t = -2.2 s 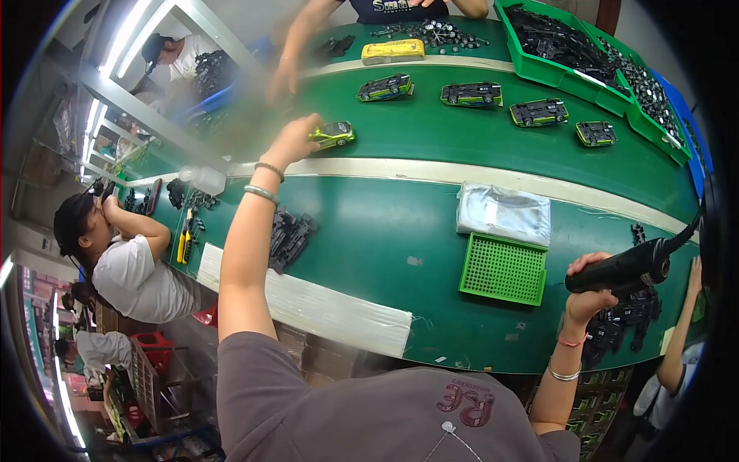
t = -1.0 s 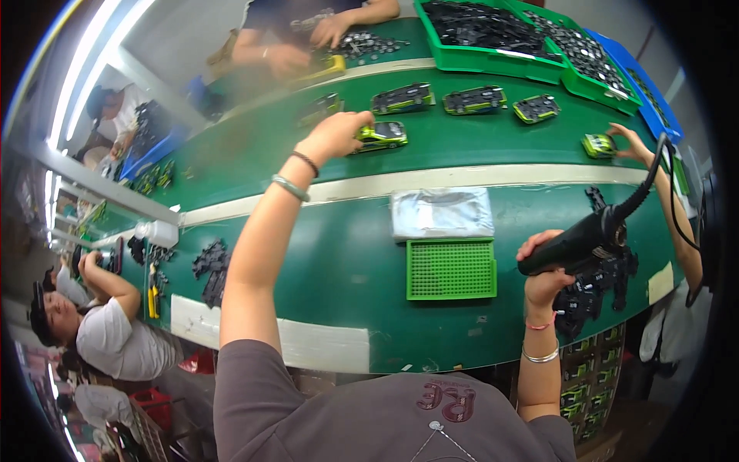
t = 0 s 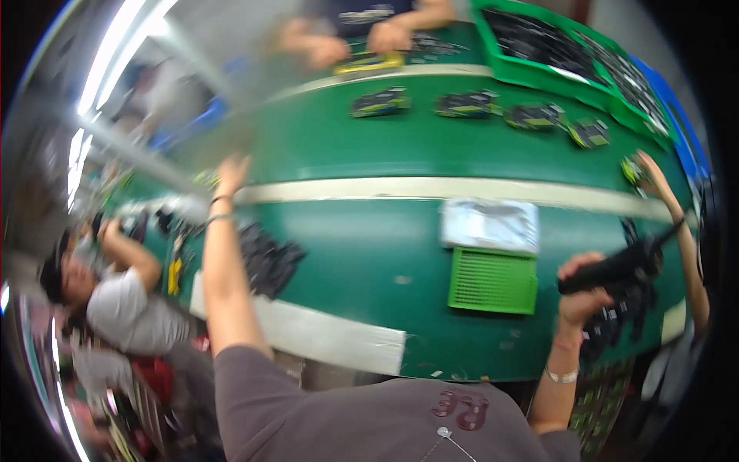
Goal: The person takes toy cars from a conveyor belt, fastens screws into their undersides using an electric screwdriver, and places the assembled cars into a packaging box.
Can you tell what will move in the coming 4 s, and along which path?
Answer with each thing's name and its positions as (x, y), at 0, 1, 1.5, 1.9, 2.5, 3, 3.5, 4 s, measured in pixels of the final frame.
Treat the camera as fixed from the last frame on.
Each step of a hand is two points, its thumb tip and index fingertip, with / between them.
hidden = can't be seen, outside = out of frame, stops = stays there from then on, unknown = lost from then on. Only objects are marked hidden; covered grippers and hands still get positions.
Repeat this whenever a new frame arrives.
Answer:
black electric screwdriver: (612, 268) (613, 272) (621, 281) (578, 241) (556, 226) (635, 224) (607, 189) (589, 166)
green and black toy car: (533, 115) (548, 136) (502, 221) stops
left hand: (249, 157)/(240, 151) (528, 151)/(535, 129) (478, 237)/(492, 215) stops
right hand: (611, 305)/(584, 258) (609, 315)/(578, 266) (615, 326)/(584, 266) (583, 301)/(514, 235) (549, 283)/(498, 228) (645, 292)/(587, 198) (617, 234)/(560, 186) (594, 204)/(539, 186)

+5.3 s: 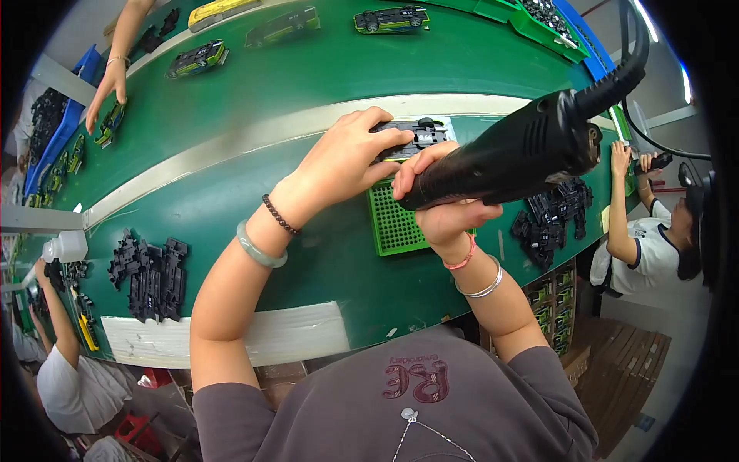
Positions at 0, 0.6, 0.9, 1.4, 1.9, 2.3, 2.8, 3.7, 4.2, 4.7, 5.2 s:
black electric screwdriver: (502, 156) (551, 91) (470, 44) (482, 43) (494, 43) (438, 34) (410, 38) (570, 167) (546, 169) (554, 173) (550, 151)
green and black toy car: (408, 139) (383, 143) (376, 146) (382, 146) (379, 144) (377, 145) (380, 151) (201, 76) (265, 81) (299, 72) (128, 382)
left hand: (392, 166)/(405, 136) (351, 169)/(351, 120) (354, 171)/(358, 123) (362, 147)/(359, 137) (368, 156)/(369, 124) (356, 176)/(363, 120) (359, 177)/(358, 132) (192, 89)/(186, 44) (280, 59)/(277, 38) (283, 91)/(295, 64) (147, 398)/(125, 389)
right hand: (518, 216)/(420, 162) (584, 172)/(450, 79) (512, 113)/(380, 70) unknown

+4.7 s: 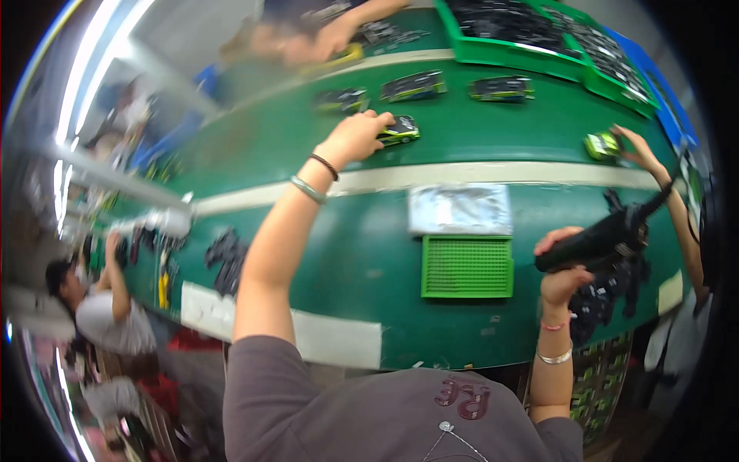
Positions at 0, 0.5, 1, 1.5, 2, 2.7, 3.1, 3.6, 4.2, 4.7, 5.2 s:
black electric screwdriver: (593, 240) (595, 218) (608, 221) (594, 237) (585, 250) (588, 244) (596, 241) (541, 230) (525, 226) (531, 215) (592, 174)
green and black toy car: (391, 131) (187, 332) (256, 357) hidden hidden hidden hidden hidden hidden hidden hidden
green and black toy car: (413, 85) (413, 85) (413, 85) (413, 85) (428, 88) (463, 203) stops
left hand: (377, 146)/(388, 124) (196, 350)/(181, 336) (239, 354)/(241, 358) (176, 271)/(170, 270) (425, 99)/(426, 79) (447, 222)/(456, 196) (453, 224)/(469, 201) (447, 221)/(471, 200) (450, 223)/(470, 201) (449, 223)/(470, 201) (448, 230)/(471, 205)
right hand: (592, 281)/(559, 235) (610, 242)/(570, 204) (610, 247)/(574, 206) (596, 275)/(563, 229) (583, 294)/(551, 244) (572, 280)/(547, 236) (593, 290)/(558, 235) (536, 263)/(472, 232) (523, 290)/(462, 227) (539, 281)/(469, 219) (604, 234)/(537, 166)

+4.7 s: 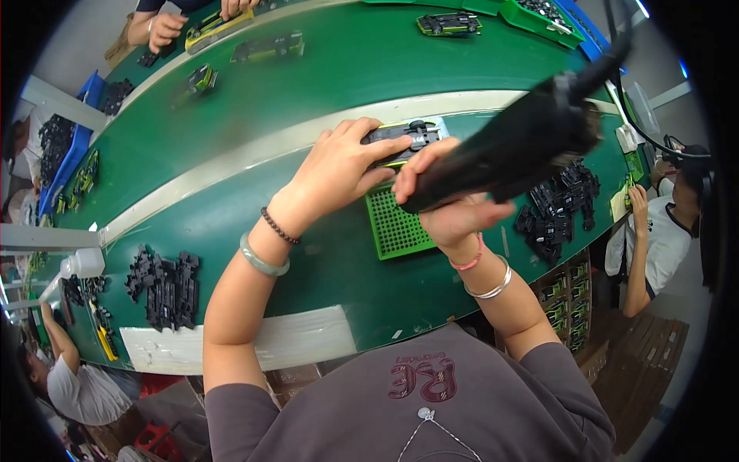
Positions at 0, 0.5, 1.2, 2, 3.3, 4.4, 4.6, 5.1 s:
black electric screwdriver: (502, 144) (557, 96) (575, 126) (578, 117) (500, 58) (491, 152) (485, 147) (435, 43)
green and black toy car: (401, 143) (404, 148) (405, 145) (407, 147) (400, 147) (399, 144) (395, 147) (377, 156)
left hand: (385, 172)/(407, 142) (386, 180)/(408, 147) (408, 176)/(405, 164) (412, 173)/(409, 154) (378, 176)/(396, 143) (381, 172)/(399, 140) (377, 177)/(392, 130) (355, 182)/(355, 131)
right hand: (531, 218)/(420, 161) (583, 157)/(488, 91) (594, 214)/(485, 117) (599, 207)/(488, 108) (522, 96)/(444, 87) (509, 222)/(412, 172) (512, 211)/(409, 169) (481, 125)/(357, 86)

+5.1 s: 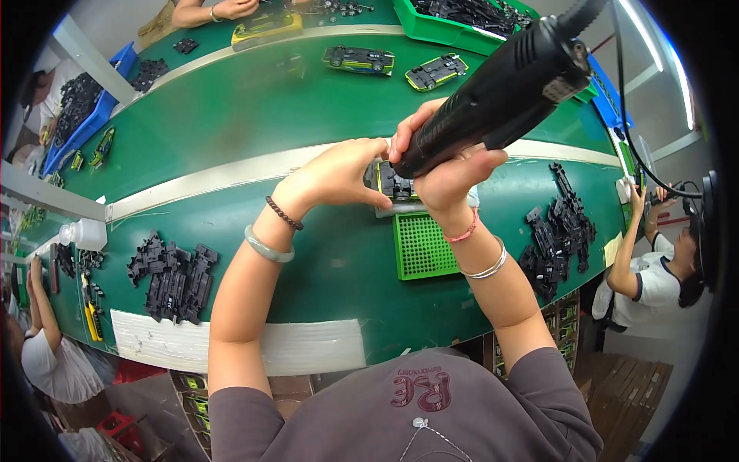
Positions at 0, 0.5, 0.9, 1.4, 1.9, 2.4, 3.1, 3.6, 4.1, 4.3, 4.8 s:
black electric screwdriver: (493, 98) (444, 87) (429, 79) (573, 175) (546, 191) (546, 195) (542, 188) (551, 179) (555, 195) (549, 200) (540, 205)
green and black toy car: (410, 182) (419, 183) (422, 180) (419, 173) (201, 125) (325, 105) (105, 219) (169, 382) hidden hidden hidden
green and black toy car: (358, 60) (358, 60) (358, 60) (358, 60) (358, 60) (358, 60) (358, 60) (358, 60) (358, 60) (358, 60) (406, 59)
left hand: (386, 203)/(391, 157) (383, 204)/(391, 157) (386, 205)/(384, 165) (383, 196)/(383, 153) (205, 132)/(205, 100) (344, 94)/(338, 78) (108, 244)/(97, 216) (160, 369)/(163, 372) (145, 372)/(145, 372) (67, 315)/(60, 314) (391, 72)/(399, 48)
right hand: (521, 170)/(415, 118) (460, 143)/(387, 129) (445, 124)/(384, 133) (585, 219)/(529, 167) (552, 223)/(506, 191) (553, 231)/(510, 194) (552, 214)/(512, 182) (562, 204)/(521, 170) (559, 218)/(517, 182) (553, 235)/(513, 195) (535, 242)/(503, 204)

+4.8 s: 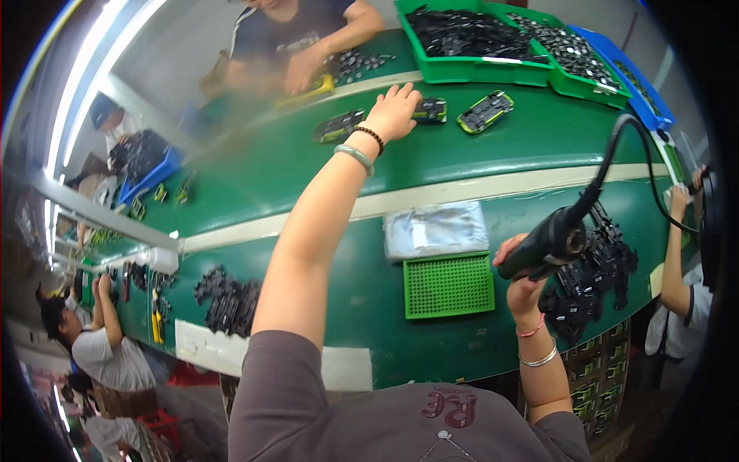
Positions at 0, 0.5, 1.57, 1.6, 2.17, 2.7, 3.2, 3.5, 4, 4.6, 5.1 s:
black electric screwdriver: (543, 246) (538, 246) (513, 253) (513, 254) (492, 255) (574, 192) (534, 165) (516, 158) (551, 248) (510, 262) (516, 254)
green and black toy car: (420, 111) (444, 142) (439, 227) (439, 228) (440, 227) (441, 227) (441, 227) (441, 228) (439, 226) (441, 228) (427, 227)
left hand: (412, 124)/(416, 100) (428, 162)/(432, 135) (429, 248)/(439, 216) (429, 248)/(439, 216) (429, 248)/(439, 216) (429, 247)/(440, 219) (427, 247)/(438, 217) (428, 248)/(439, 219) (428, 245)/(438, 217) (430, 246)/(440, 217) (409, 246)/(418, 197)
right hand: (528, 287)/(511, 247) (519, 278)/(505, 239) (528, 318)/(451, 259) (526, 318)/(451, 259) (481, 314)/(432, 257) (603, 260)/(519, 179) (542, 208)/(485, 179) (526, 192)/(475, 177) (574, 321)/(482, 236) (520, 319)/(450, 264) (539, 314)/(455, 251)

